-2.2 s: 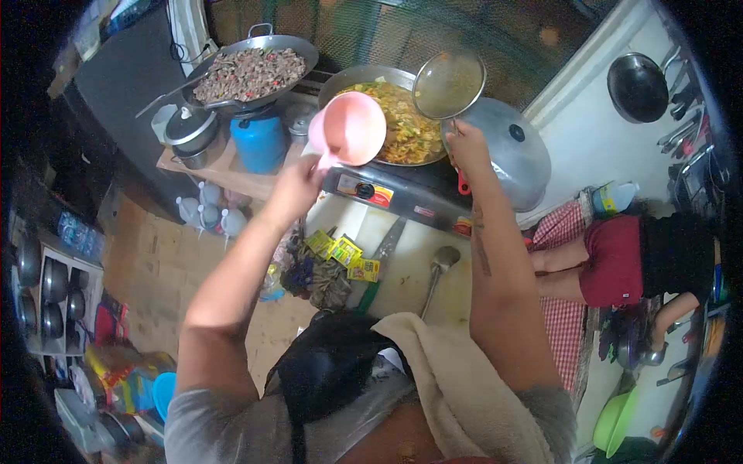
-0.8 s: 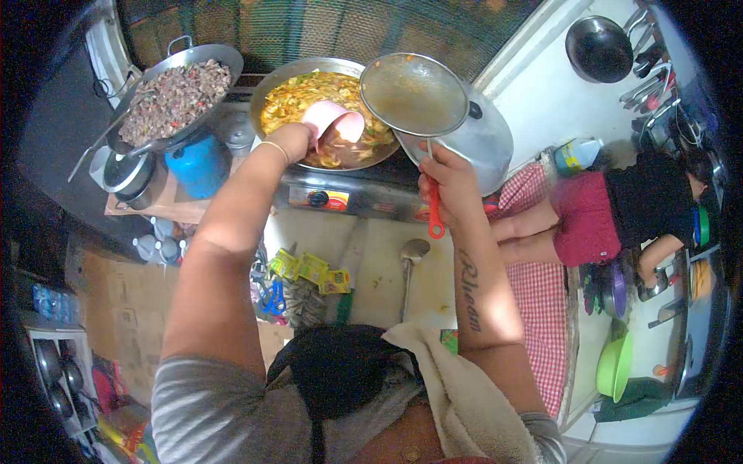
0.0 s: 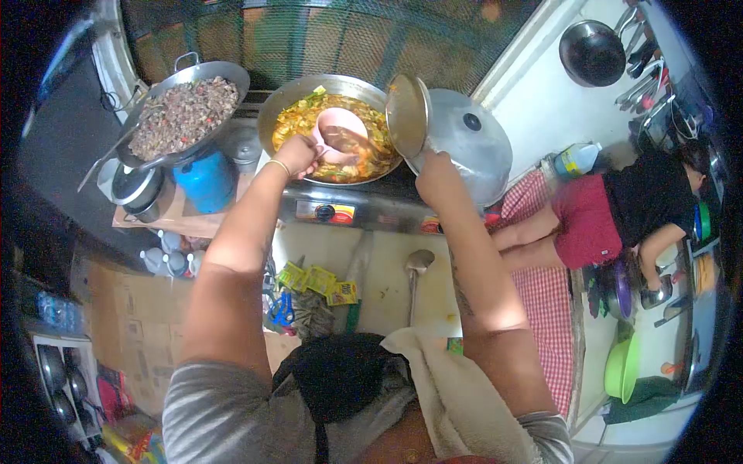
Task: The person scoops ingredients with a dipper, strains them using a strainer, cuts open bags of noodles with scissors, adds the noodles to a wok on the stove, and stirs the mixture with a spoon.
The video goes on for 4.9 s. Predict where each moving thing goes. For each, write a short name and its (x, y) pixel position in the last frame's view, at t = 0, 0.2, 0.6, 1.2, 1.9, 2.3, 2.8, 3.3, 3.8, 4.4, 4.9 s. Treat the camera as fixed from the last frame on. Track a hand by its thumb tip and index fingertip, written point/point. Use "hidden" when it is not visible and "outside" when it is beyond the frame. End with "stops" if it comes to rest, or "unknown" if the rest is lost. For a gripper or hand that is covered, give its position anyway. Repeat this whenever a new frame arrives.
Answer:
pink plastic dipper: (340, 135) (334, 124) (336, 94) (307, 120) (492, 170) (614, 322) (654, 327) (650, 303) (639, 289) (648, 296) (652, 297)
metal strainer with red handle: (407, 116) (399, 116) (365, 131) (408, 112) (477, 199) (604, 329) (647, 338) (644, 314) (633, 304) stops
left hand: (320, 150)/(320, 158) (317, 135)/(317, 146) (316, 105)/(316, 113) (293, 132)/(293, 139) (450, 180)/(447, 187) (603, 321)/(598, 322) (648, 321)/(646, 322) (644, 301)/(640, 300) (632, 289)/(632, 286) (635, 296)/(636, 293) (640, 296)/(642, 293)
right hand: (430, 170)/(427, 161) (414, 166)/(413, 162) (373, 173)/(373, 176) (415, 178)/(419, 162) (457, 253)/(450, 236) (581, 355)/(579, 346) (632, 344)/(632, 341) (633, 320)/(633, 319) (623, 311)/(622, 312) (626, 317)/(625, 314) (627, 319)/(627, 314)

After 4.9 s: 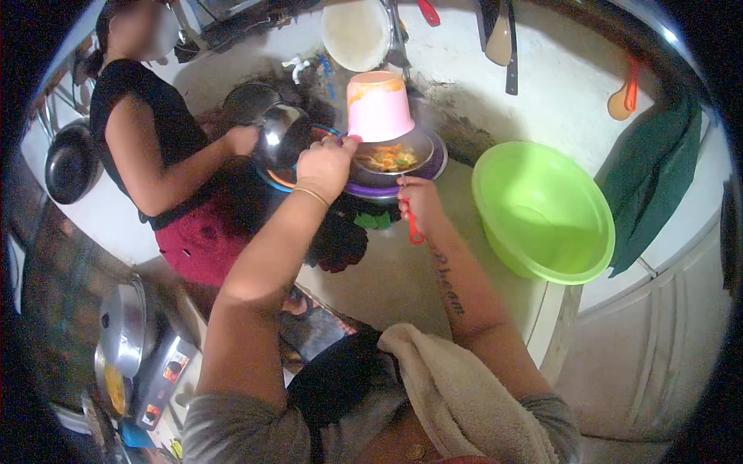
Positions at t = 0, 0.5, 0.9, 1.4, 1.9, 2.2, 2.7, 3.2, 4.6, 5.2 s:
pink plastic dipper: (378, 107) (320, 136) (319, 136) (290, 203) (159, 442) outside outside outside (140, 431) (289, 192)
metal strainer with red handle: (392, 154) (368, 123) (359, 126) (253, 183) (140, 428) (123, 459) (94, 394) (94, 394) (115, 440) (371, 189)
left hand: (340, 154)/(347, 141) (331, 159)/(332, 155) (332, 157)/(330, 159) (302, 211)/(307, 213) (190, 429)/(193, 425) outside outside outside (177, 435)/(180, 429) (311, 229)/(316, 216)
right hand: (400, 193)/(397, 183) (400, 161)/(397, 152) (398, 158)/(394, 153) (355, 217)/(346, 201) (214, 421)/(207, 407) (157, 453)/(154, 448) (112, 396)/(111, 394) (106, 394)/(106, 389) (218, 428)/(214, 405) (429, 190)/(434, 181)

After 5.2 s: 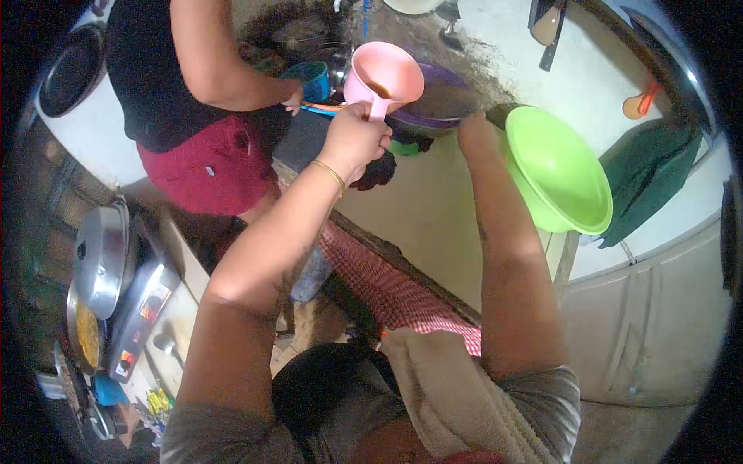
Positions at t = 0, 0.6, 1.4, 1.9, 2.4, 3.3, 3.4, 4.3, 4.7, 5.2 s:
pink plastic dipper: (384, 79) (407, 69) (279, 182) (162, 385) (175, 344) (169, 339) stops
metal strainer with red handle: (447, 102) (436, 105) (317, 164) hidden hidden hidden hidden hidden hidden hidden
left hand: (385, 124)/(388, 115) (384, 103)/(387, 98) (280, 266)/(280, 241) (190, 415)/(180, 404) (216, 451)/(215, 449) outside outside outside outside outside
right hand: (473, 125)/(476, 120) (465, 119)/(468, 119) (357, 228)/(355, 219) (181, 399)/(181, 402) (188, 362)/(192, 365) (171, 446)/(164, 443) outside (182, 437)/(177, 436) (161, 417)/(150, 409) (172, 441)/(160, 433)

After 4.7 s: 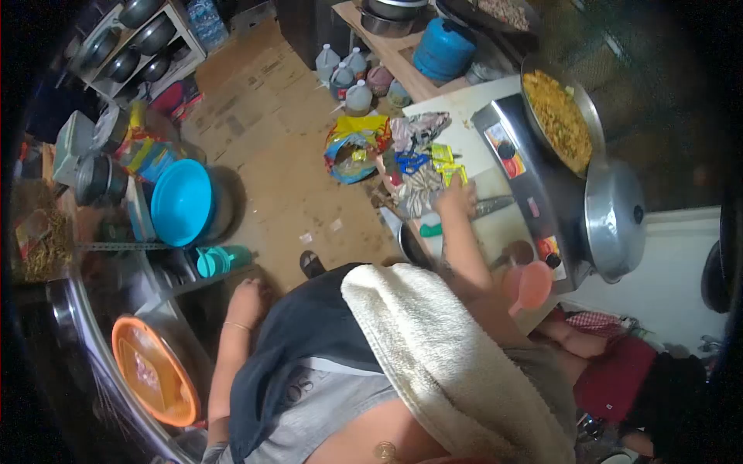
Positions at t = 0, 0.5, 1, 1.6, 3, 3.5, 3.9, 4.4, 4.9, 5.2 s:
blue-handled scissors: (413, 161) (405, 163) (331, 130) (166, 81) hidden hidden hidden hidden hidden hidden
left hand: (267, 291)/(262, 287) (267, 207)/(265, 200) (312, 135)/(311, 129) (163, 82)/(173, 76) unknown
right hand: (444, 193)/(458, 176) (394, 173)/(408, 153) (418, 127)/(429, 130) (165, 108)/(164, 92) unknown

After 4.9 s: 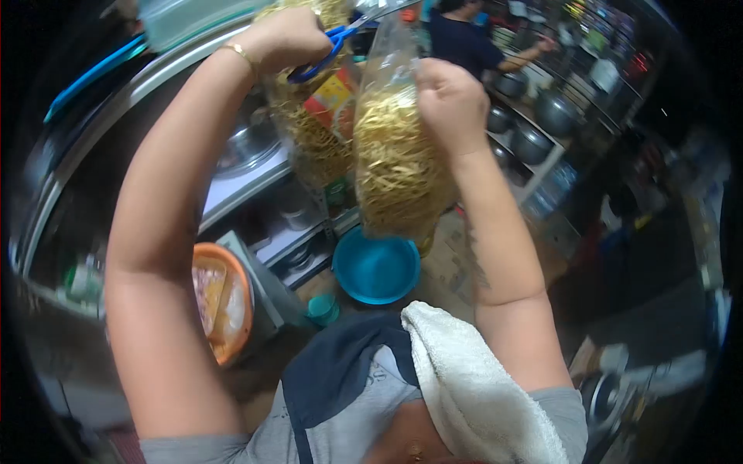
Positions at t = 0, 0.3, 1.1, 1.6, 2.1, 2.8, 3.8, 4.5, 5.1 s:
blue-handled scissors: (340, 36) (353, 27) (473, 373) (434, 458) outside hidden hidden outside outside
clear bag of yellow noodles: (401, 157) (383, 208) outside outside outside outside outside outside outside
left hand: (320, 44)/(308, 49) (330, 40)/(324, 40) (472, 403)/(471, 398) (434, 462)/(440, 457) outside unknown
right hand: (431, 80)/(422, 74) (435, 167)/(429, 150) unknown

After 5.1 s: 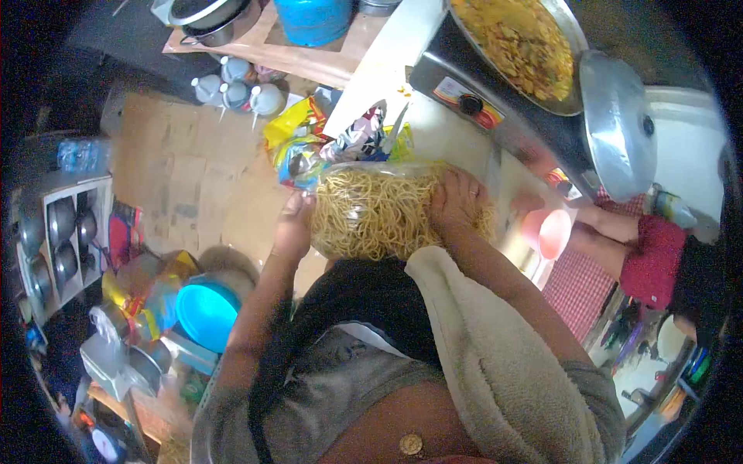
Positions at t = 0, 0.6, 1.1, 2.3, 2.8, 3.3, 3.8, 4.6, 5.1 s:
clear bag of yellow noodles: (392, 211) (399, 216) (406, 214) (517, 315) (510, 328) hidden hidden (435, 229) (445, 214)
left hand: (310, 198)/(317, 191) (323, 195)/(323, 197) (330, 205)/(326, 196) (607, 320)/(611, 301) (605, 316)/(614, 304) (530, 385)/(539, 373) (484, 383)/(498, 371) (380, 228)/(375, 196) (387, 217)/(385, 197)
right hand: (439, 190)/(445, 171) (439, 183)/(443, 173) (373, 207)/(372, 176) (599, 297)/(622, 288) (575, 312)/(561, 285) (441, 284)/(431, 252) (383, 274)/(376, 248) (384, 254)/(381, 232) (375, 241)/(370, 223)

